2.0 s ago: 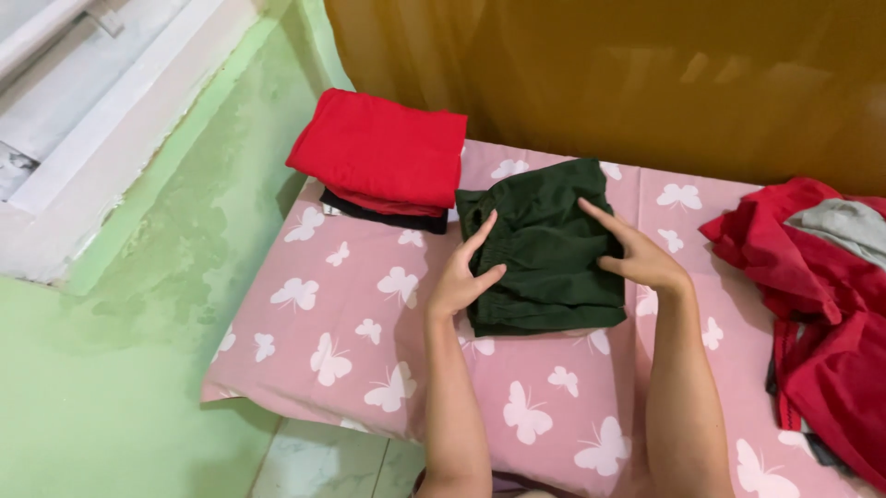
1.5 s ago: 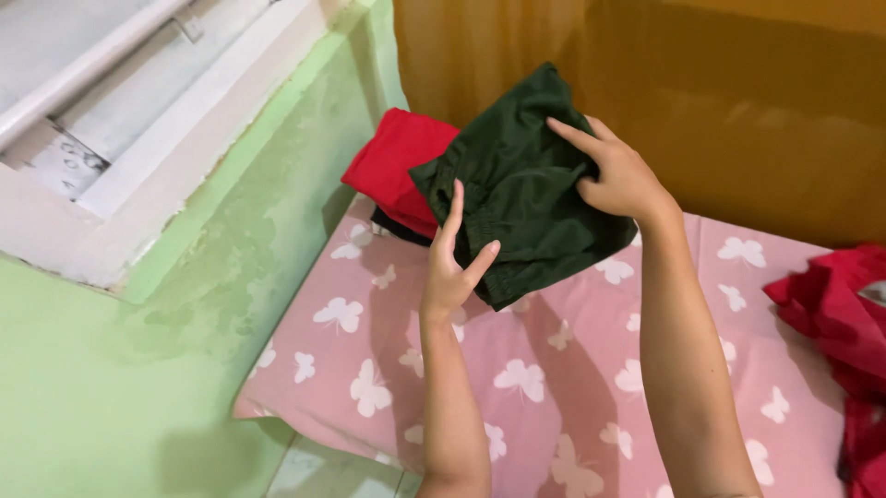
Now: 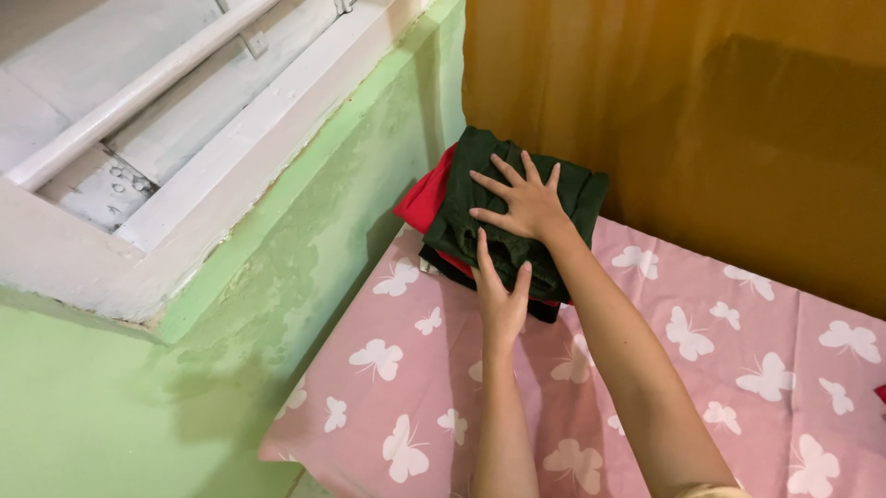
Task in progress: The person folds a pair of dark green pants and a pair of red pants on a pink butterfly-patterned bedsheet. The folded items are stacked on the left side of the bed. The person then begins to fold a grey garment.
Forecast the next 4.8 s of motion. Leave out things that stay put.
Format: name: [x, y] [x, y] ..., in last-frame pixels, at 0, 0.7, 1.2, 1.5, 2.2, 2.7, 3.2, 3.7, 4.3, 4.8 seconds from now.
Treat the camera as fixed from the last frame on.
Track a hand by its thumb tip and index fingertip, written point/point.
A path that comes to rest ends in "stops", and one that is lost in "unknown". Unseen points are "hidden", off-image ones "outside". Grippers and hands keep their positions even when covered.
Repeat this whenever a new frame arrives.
left hand: [523, 262]/[477, 230] [486, 269]/[465, 252] [639, 332]/[623, 294] [805, 424]/[799, 367] outside outside outside outside [866, 458]/outside [847, 449]/[877, 428]
right hand: [469, 213]/[472, 176] [554, 238]/[543, 208] [708, 322]/[718, 284] [876, 411]/outside outside outside outside outside outside outside

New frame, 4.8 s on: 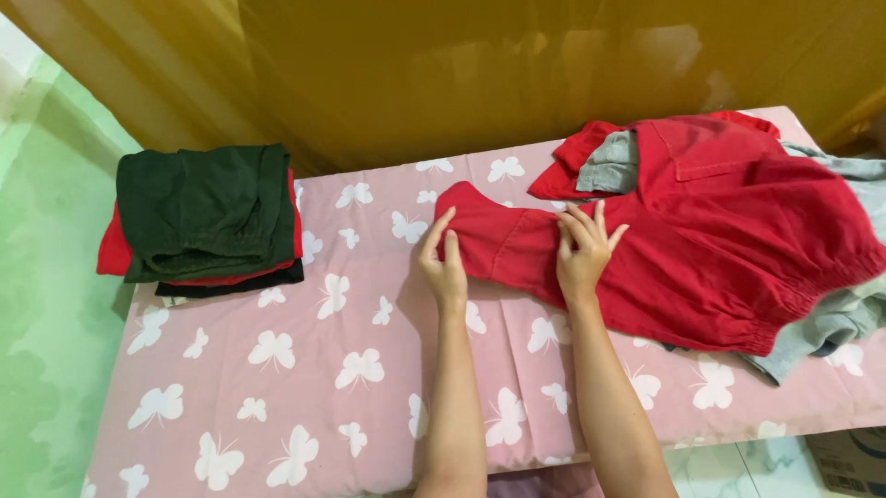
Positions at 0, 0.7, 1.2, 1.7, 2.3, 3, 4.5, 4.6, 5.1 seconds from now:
red pants: [664, 242] [518, 264] [478, 275] [477, 274] [500, 265] [497, 266] [496, 264] [495, 263] [476, 257]
left hand: [454, 233]/[454, 209] [333, 278]/[317, 263] [306, 290]/[293, 277] [444, 236]/[435, 217] [492, 216]/[505, 194] [503, 226]/[521, 215] [465, 197]/[444, 173] [457, 201]/[431, 172] [407, 207]/[376, 177]
right hand: [563, 220]/[559, 214] [437, 253]/[429, 250] [396, 279]/[392, 273] [496, 221]/[487, 209] [535, 207]/[540, 196] [539, 202]/[526, 186] [554, 206]/[526, 248] [554, 206]/[517, 238] [517, 207]/[492, 201]

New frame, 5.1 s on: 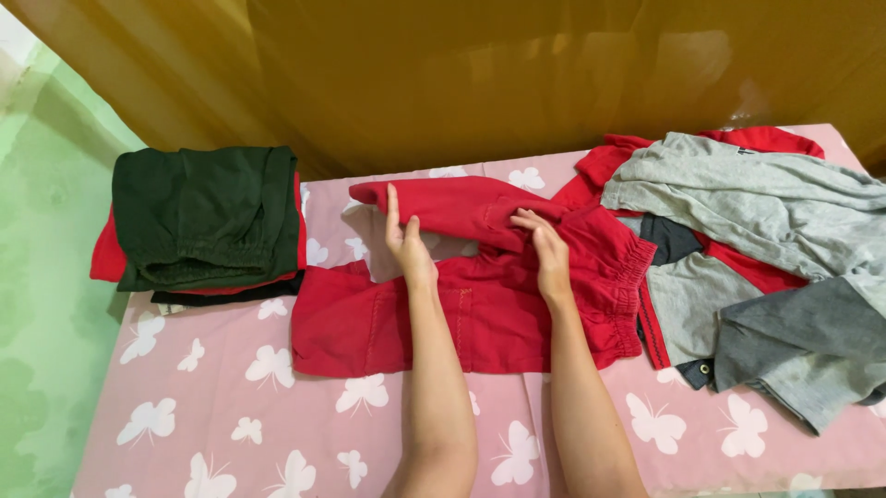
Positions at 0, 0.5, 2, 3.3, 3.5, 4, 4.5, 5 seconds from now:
red pants: [491, 277] [486, 280] [495, 281] [541, 260] [537, 259] [527, 258] [540, 265] [534, 259]
left hand: [419, 219]/[387, 185] [363, 234]/[321, 215] [526, 224]/[525, 211] [556, 216]/[562, 196] [516, 209]/[520, 204] [493, 276]/[495, 267] [518, 310]/[521, 307] [492, 271]/[487, 260]
right hand: [538, 226]/[511, 217] [532, 229]/[516, 212] [605, 236]/[619, 223] [648, 225]/[662, 208] [585, 228]/[585, 221] [512, 276]/[509, 268] [527, 299]/[526, 298] [520, 260]/[513, 243]

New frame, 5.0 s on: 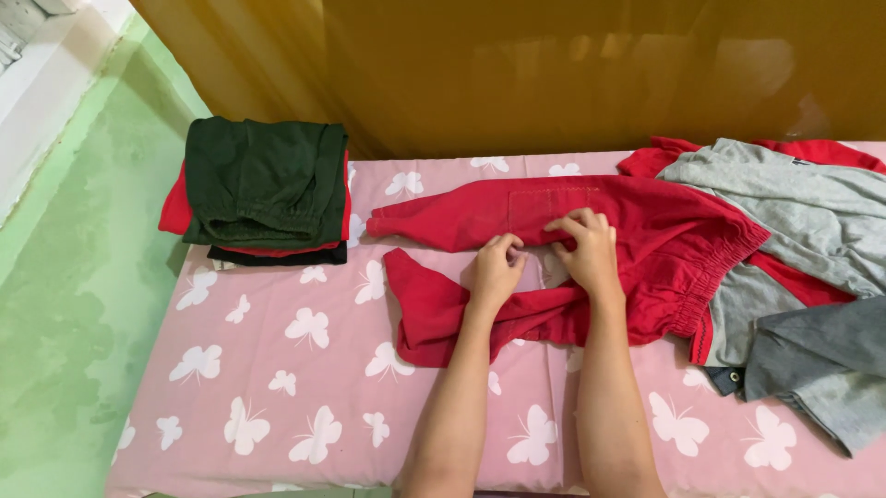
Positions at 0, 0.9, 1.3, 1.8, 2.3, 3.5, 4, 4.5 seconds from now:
red pants: [568, 249] [565, 248] [558, 251] [550, 250] [544, 243] stops
left hand: [525, 257]/[521, 247] [468, 245]/[471, 234] [404, 249]/[405, 233] [351, 243]/[351, 224] [374, 232]/[368, 200] [370, 228]/[372, 200] [407, 223]/[408, 213] [468, 319]/[464, 312]
right hand: [554, 249]/[549, 231] [538, 251]/[541, 250] [538, 251]/[542, 263] [466, 241]/[467, 247] [407, 222]/[404, 213] [402, 236]/[395, 213] [431, 225]/[427, 222] [468, 308]/[463, 301]

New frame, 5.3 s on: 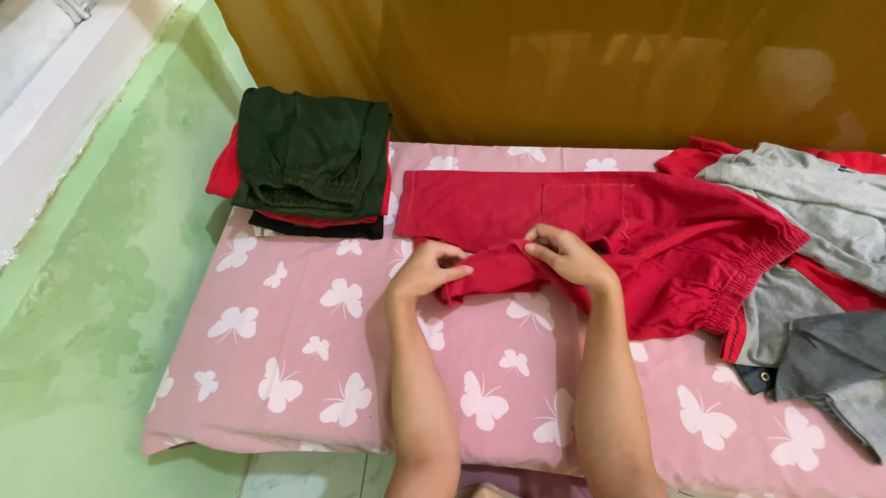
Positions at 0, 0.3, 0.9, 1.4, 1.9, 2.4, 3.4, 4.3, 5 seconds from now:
red pants: [595, 242] [595, 241] [601, 242] [600, 242] [600, 240] [591, 221] [601, 216] [593, 215] [615, 214]
left hand: [475, 271]/[473, 257] [427, 241]/[436, 239] [512, 268]/[489, 248] [448, 244]/[448, 233] [415, 229]/[415, 222] [379, 180]/[385, 176] [415, 206]/[419, 172] [504, 188]/[509, 182] [660, 279]/[685, 255]
right hand: [527, 249]/[521, 245] [517, 258]/[525, 232] [548, 208]/[553, 214] [562, 203]/[566, 213] [580, 197]/[578, 207] [572, 168]/[579, 166] [582, 208]/[568, 191] [597, 197]/[598, 178] [743, 270]/[724, 271]

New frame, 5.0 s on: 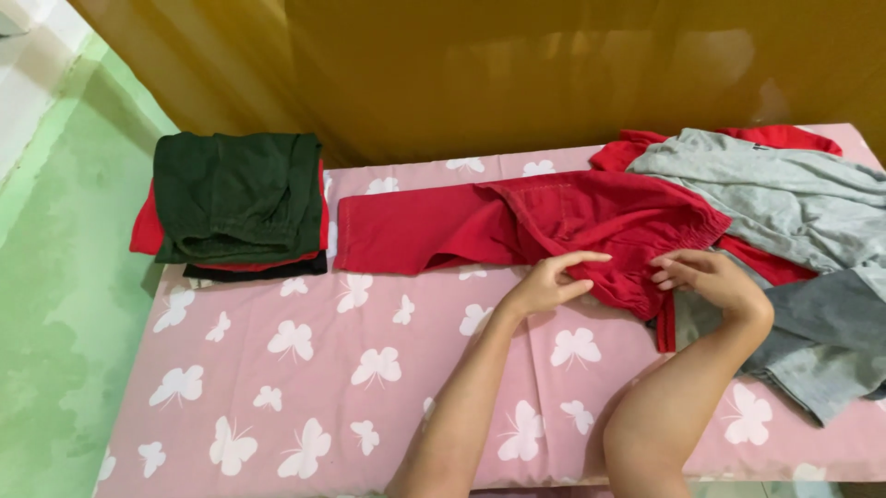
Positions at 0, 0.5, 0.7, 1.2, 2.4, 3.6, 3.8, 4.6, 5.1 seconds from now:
red pants: [543, 224] [552, 218] [543, 216] [541, 215] [539, 214] [555, 211] [562, 211] [555, 219] [555, 223]
left hand: [589, 285]/[608, 259] [620, 248]/[619, 211] [625, 244]/[617, 201] [626, 243]/[624, 192] [554, 243]/[577, 215] [578, 261]/[582, 258] [581, 271]/[587, 267] [518, 250]/[509, 225] [523, 246]/[518, 223]
right hand: [667, 262]/[651, 265] [655, 293]/[650, 258] [649, 292]/[650, 258] [715, 209]/[722, 223] [723, 200]/[736, 205] [722, 201]/[756, 160] [728, 185]/[780, 157] [713, 171]/[713, 165] [587, 205]/[579, 190]

